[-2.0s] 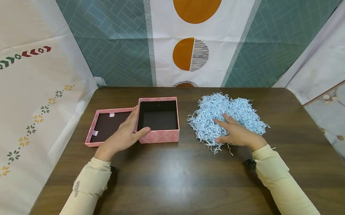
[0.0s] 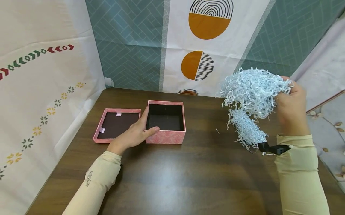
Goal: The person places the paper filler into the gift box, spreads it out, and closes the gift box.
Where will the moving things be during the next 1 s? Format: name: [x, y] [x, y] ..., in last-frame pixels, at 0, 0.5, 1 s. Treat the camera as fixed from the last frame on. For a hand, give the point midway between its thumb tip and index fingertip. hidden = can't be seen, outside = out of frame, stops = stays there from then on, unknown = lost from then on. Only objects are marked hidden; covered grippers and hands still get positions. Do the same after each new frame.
large clump of blue shredded paper: [253, 91] [239, 81] [219, 66]

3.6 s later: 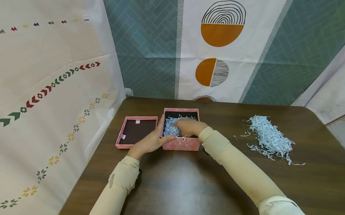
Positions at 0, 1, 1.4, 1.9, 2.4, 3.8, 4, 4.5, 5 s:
right hand: [174, 133] [182, 135] [181, 138] [183, 123] [197, 129] [200, 131] [200, 130] [192, 127] [201, 121]

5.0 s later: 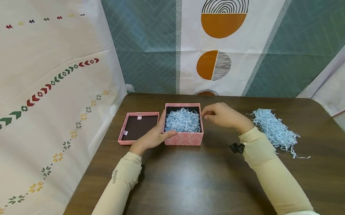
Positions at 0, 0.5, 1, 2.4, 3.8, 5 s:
small clump of blue shredded paper: [275, 130] [275, 130] [275, 130] [275, 123] [247, 94] [182, 88]
right hand: [202, 117] [242, 109] [274, 118] [276, 121] [245, 90] [184, 85]

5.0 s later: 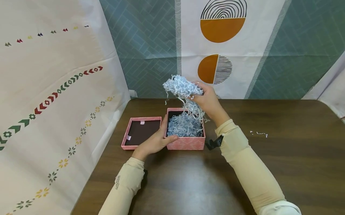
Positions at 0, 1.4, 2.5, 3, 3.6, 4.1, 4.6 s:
small clump of blue shredded paper: [183, 93] [175, 122] [175, 126] [183, 126] stops
right hand: [185, 90] [171, 121] [171, 126] [178, 112] [189, 119] [209, 112] [255, 121]

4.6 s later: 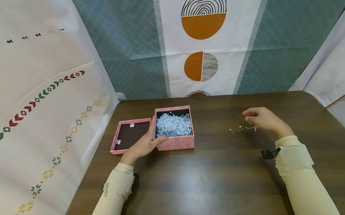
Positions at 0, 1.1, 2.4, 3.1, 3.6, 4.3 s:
few loose blue paper strands: [249, 128] [234, 128] [231, 129] [231, 129] [231, 129] [230, 132]
right hand: [243, 116] [233, 124] [231, 126] [231, 131] stops

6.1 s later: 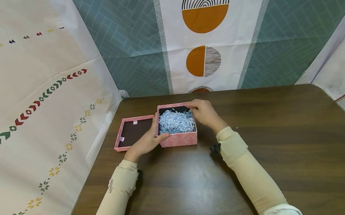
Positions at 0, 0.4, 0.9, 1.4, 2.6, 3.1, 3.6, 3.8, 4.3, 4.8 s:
tiny blue paper scrap: [237, 128] [237, 128] [237, 128] [236, 129] [229, 132] [229, 133] [228, 133] [227, 132] [222, 115] [186, 104]
right hand: [186, 106] [216, 106] [236, 125] [236, 130] [231, 134] [231, 131] [228, 134] [228, 135] [222, 118] [185, 105]

